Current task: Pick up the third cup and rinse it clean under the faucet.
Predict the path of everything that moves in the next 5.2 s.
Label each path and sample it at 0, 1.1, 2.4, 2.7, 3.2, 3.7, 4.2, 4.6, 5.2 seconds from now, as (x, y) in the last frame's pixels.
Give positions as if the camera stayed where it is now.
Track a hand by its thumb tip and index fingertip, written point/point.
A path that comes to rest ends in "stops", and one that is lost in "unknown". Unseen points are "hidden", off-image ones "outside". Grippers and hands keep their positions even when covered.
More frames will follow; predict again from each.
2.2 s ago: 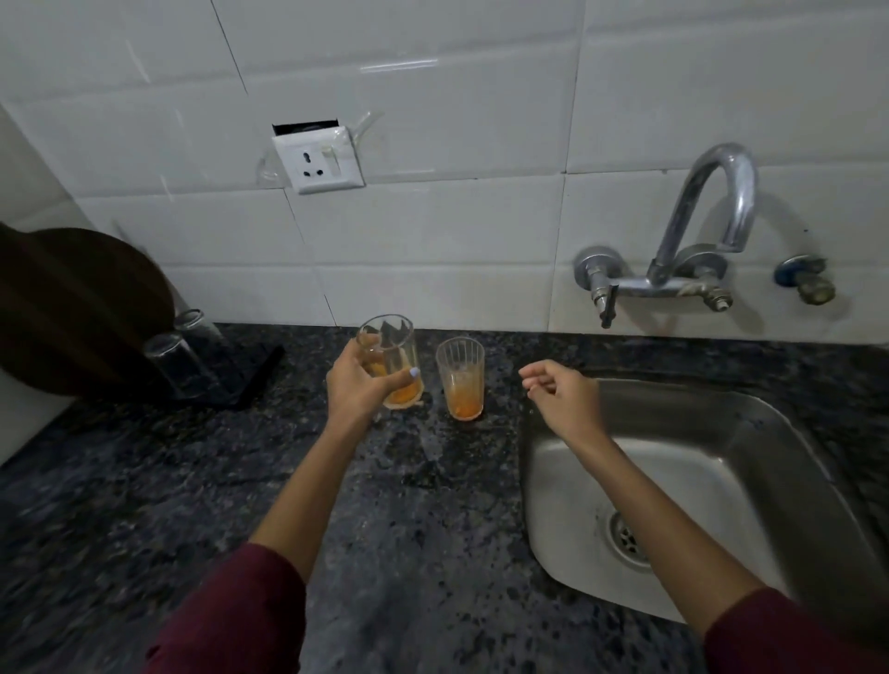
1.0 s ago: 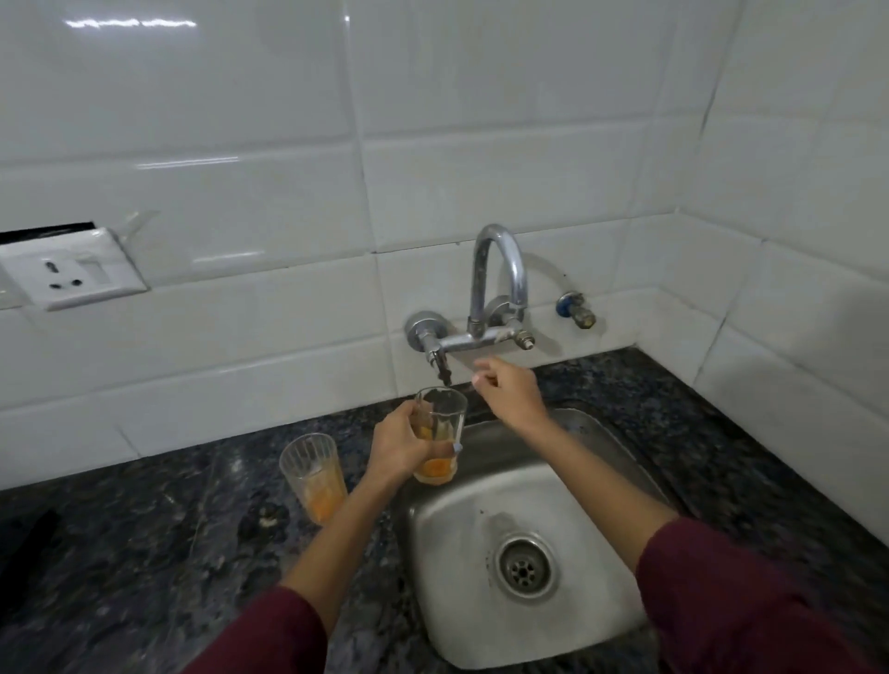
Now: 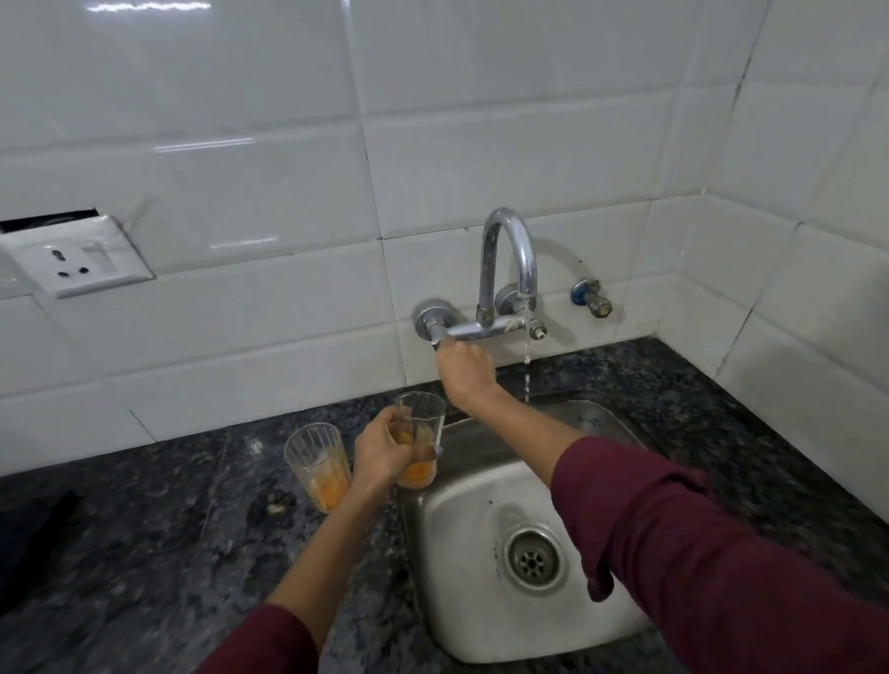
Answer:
clear drinking glass: (418, 439) (492, 406) (495, 403) (499, 422) (504, 426) (511, 430) (512, 510) (504, 522) (518, 478)
left hand: (443, 449)/(413, 413) (467, 388)/(485, 399) (477, 383)/(478, 387) (482, 392)/(489, 406) (491, 391)/(491, 406) (496, 403)/(501, 416) (508, 466)/(522, 489) (505, 474)/(548, 516) (550, 480)/(542, 460)
right hand: (457, 350)/(451, 334) (510, 424)/(494, 418) (501, 404)/(490, 399) (541, 437)/(501, 425) (534, 438)/(496, 430) (529, 457)/(491, 441) (529, 482)/(518, 487) (528, 489)/(518, 491) (536, 434)/(532, 458)

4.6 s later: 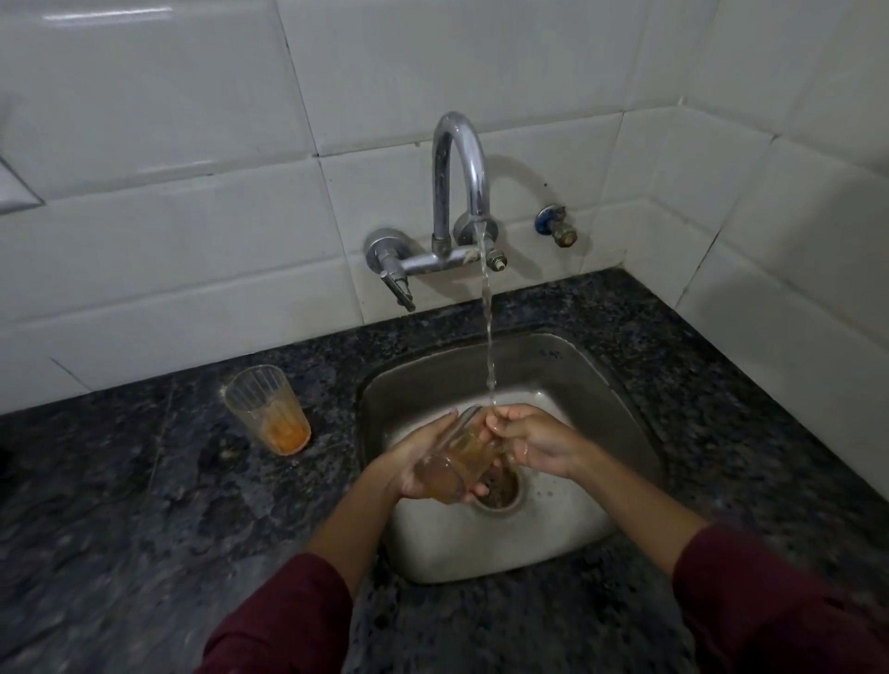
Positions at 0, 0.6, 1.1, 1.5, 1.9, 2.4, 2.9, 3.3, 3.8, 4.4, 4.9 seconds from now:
clear drinking glass: (458, 456) (474, 413) (475, 399) (476, 374) (474, 380) (475, 368) (479, 357) (473, 369) (463, 388) (505, 380) (530, 384)
left hand: (461, 409)/(502, 448) (503, 413)/(498, 394) (497, 396)/(506, 390) (497, 393)/(463, 336) (497, 385)/(496, 370) (495, 371)/(498, 361) (508, 385)/(476, 345) (499, 392)/(462, 345) (491, 417)/(452, 353) (438, 347)/(418, 323) (408, 301)/(388, 285)
right hand: (483, 423)/(472, 425) (492, 369)/(486, 392) (498, 356)/(488, 376) (485, 339)/(476, 363) (496, 332)/(485, 352) (500, 317)/(484, 334) (489, 316)/(476, 339) (484, 335)/(476, 353) (504, 388)/(497, 358) (482, 400)/(493, 343) (537, 417)/(517, 343)

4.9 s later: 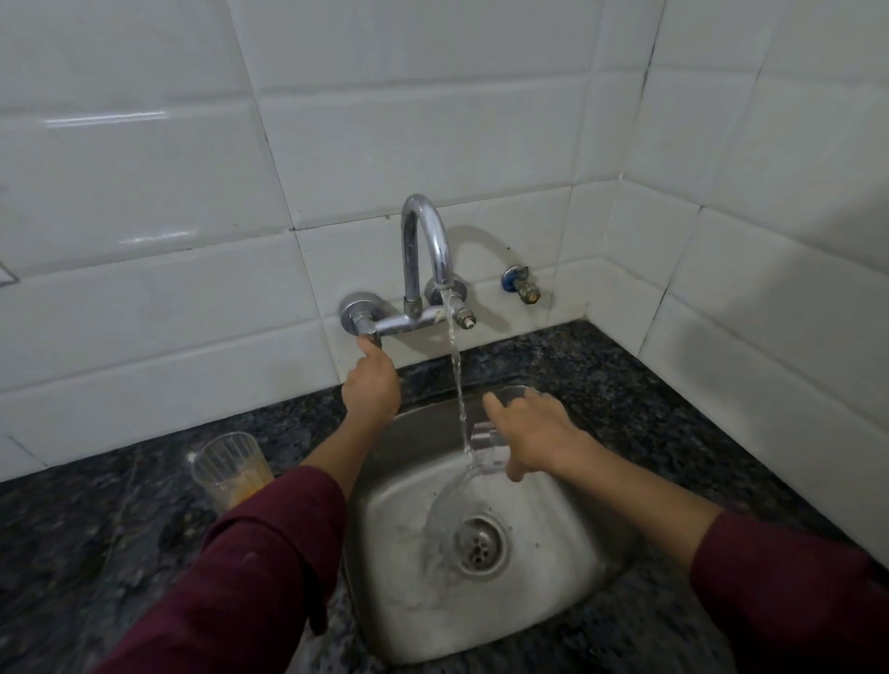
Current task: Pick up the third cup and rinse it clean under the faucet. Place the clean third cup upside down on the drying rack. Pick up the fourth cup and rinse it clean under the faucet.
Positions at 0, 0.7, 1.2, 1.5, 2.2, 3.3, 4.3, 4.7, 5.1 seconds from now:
clear drinking glass: (500, 442) (492, 464) (473, 445) (411, 441) outside outside outside outside hidden
clear ribbed drinking glass: (238, 475) (238, 475) (238, 475) (238, 475) (238, 475) (238, 475) (381, 486) (378, 494) (416, 476)
left hand: (382, 361)/(362, 346) (496, 511)/(469, 423) (492, 494)/(464, 450) (425, 494)/(408, 445) outside (169, 562)/(155, 514) (413, 500)/(371, 458) (408, 507)/(373, 464) (443, 487)/(421, 437)
right hand: (512, 473)/(489, 399) (477, 493)/(464, 437) (465, 471)/(466, 440) (377, 471)/(404, 428) outside (103, 510)/(100, 483) (366, 359)/(387, 347) (380, 347)/(369, 326) (417, 426)/(413, 414)

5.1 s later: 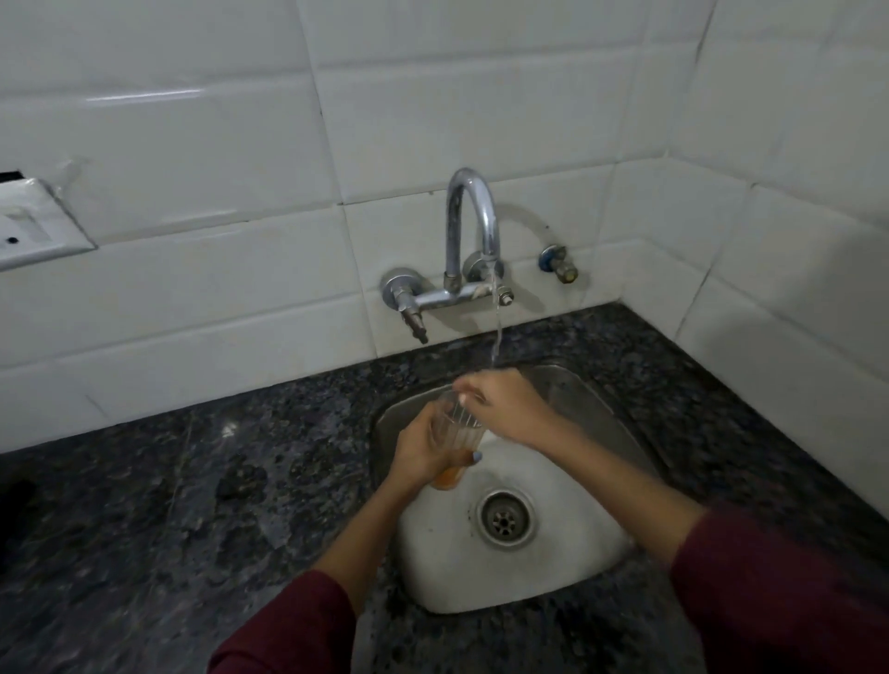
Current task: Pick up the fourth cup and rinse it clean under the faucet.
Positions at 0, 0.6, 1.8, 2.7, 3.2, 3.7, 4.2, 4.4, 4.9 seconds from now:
clear ribbed drinking glass: (456, 442) (471, 393) (468, 386) (473, 373) (466, 378) (468, 376) (473, 398) (480, 434) (472, 469)
left hand: (481, 454)/(459, 406) (457, 384)/(450, 383) (439, 363)/(448, 379) (446, 354)/(456, 372) (445, 364)/(468, 375) (442, 360)/(470, 370) (453, 383)/(470, 400) (468, 387)/(496, 418) (479, 426)/(501, 454)
right hand: (459, 394)/(454, 383) (483, 371)/(475, 379) (493, 413)/(454, 394) (482, 404)/(457, 374) (481, 396)/(464, 381) (491, 398)/(469, 386) (503, 406)/(490, 400) (490, 400)/(487, 407) (486, 432)/(487, 439)

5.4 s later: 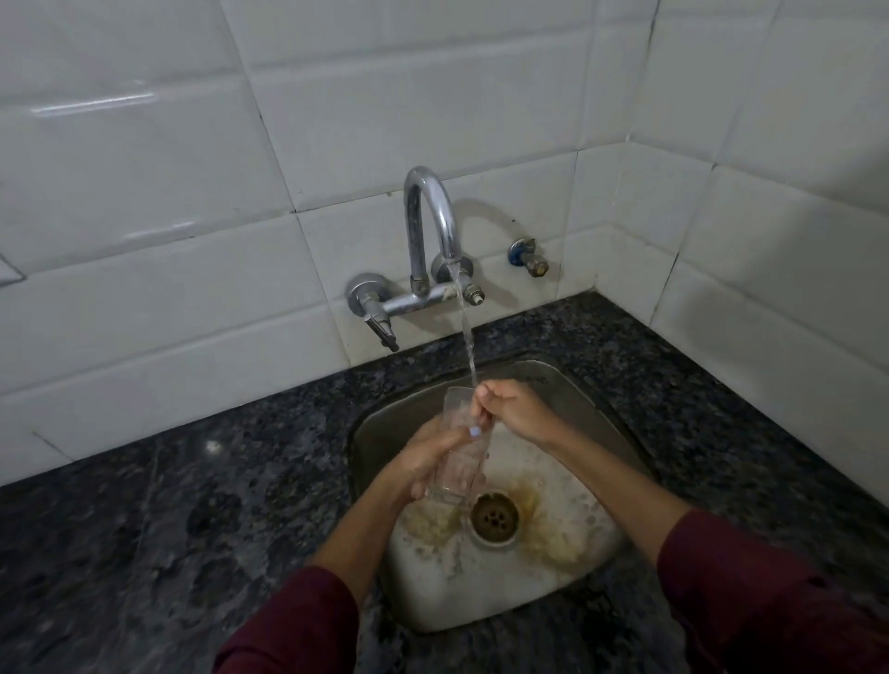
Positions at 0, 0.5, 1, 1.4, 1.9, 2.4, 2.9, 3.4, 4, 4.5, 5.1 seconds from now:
clear ribbed drinking glass: (460, 445) (460, 416) (458, 404) (458, 406) (459, 397) (463, 397) (472, 459) (480, 445) (477, 407) (470, 403) (465, 406)
left hand: (490, 433)/(486, 420) (475, 412)/(489, 398) (497, 411)/(454, 368) (489, 405)/(459, 380) (480, 399)/(480, 378) (493, 398)/(478, 368) (454, 411)/(492, 442) (452, 412)/(475, 413) (433, 378)/(445, 386) (446, 384)/(457, 373) (443, 385)/(445, 373)
right hand: (476, 388)/(472, 414) (477, 362)/(473, 382) (466, 360)/(455, 374) (468, 345)/(460, 369) (473, 336)/(463, 355) (476, 338)/(469, 358) (483, 421)/(477, 417) (461, 461)/(473, 384) (464, 431)/(448, 382) (464, 442)/(454, 356) (458, 440)/(443, 383)

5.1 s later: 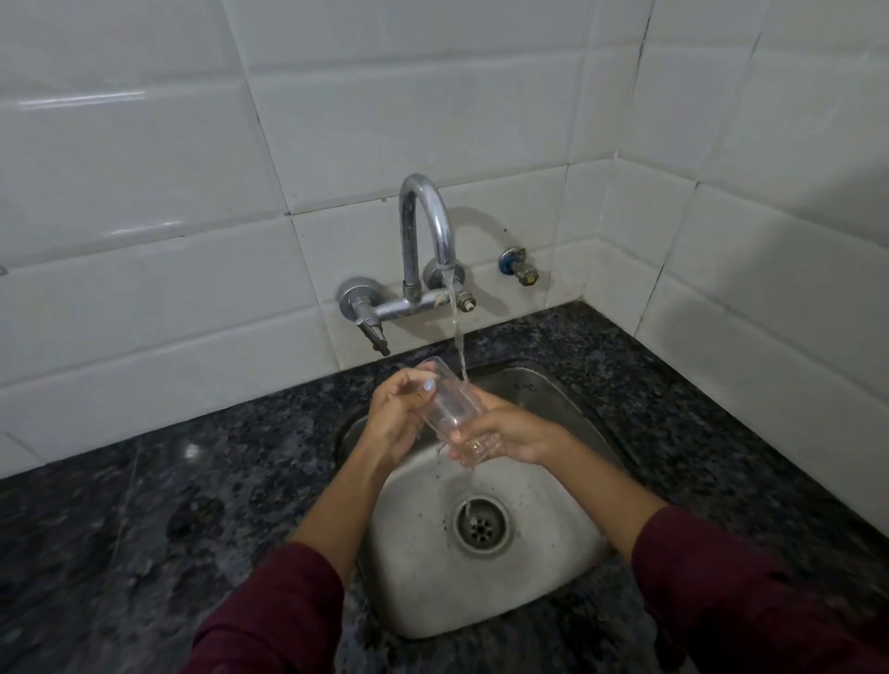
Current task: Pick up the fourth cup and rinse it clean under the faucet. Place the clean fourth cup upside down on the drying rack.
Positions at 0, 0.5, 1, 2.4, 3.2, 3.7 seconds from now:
clear ribbed drinking glass: (456, 411) (464, 397) (457, 404) (442, 445) outside outside
left hand: (434, 390)/(436, 378) (475, 427)/(443, 349) (418, 391)/(387, 354) (466, 475)/(434, 440) outside outside
right hand: (448, 444)/(434, 388) (445, 420)/(443, 391) (456, 453)/(459, 387) (428, 455)/(437, 382) outside outside

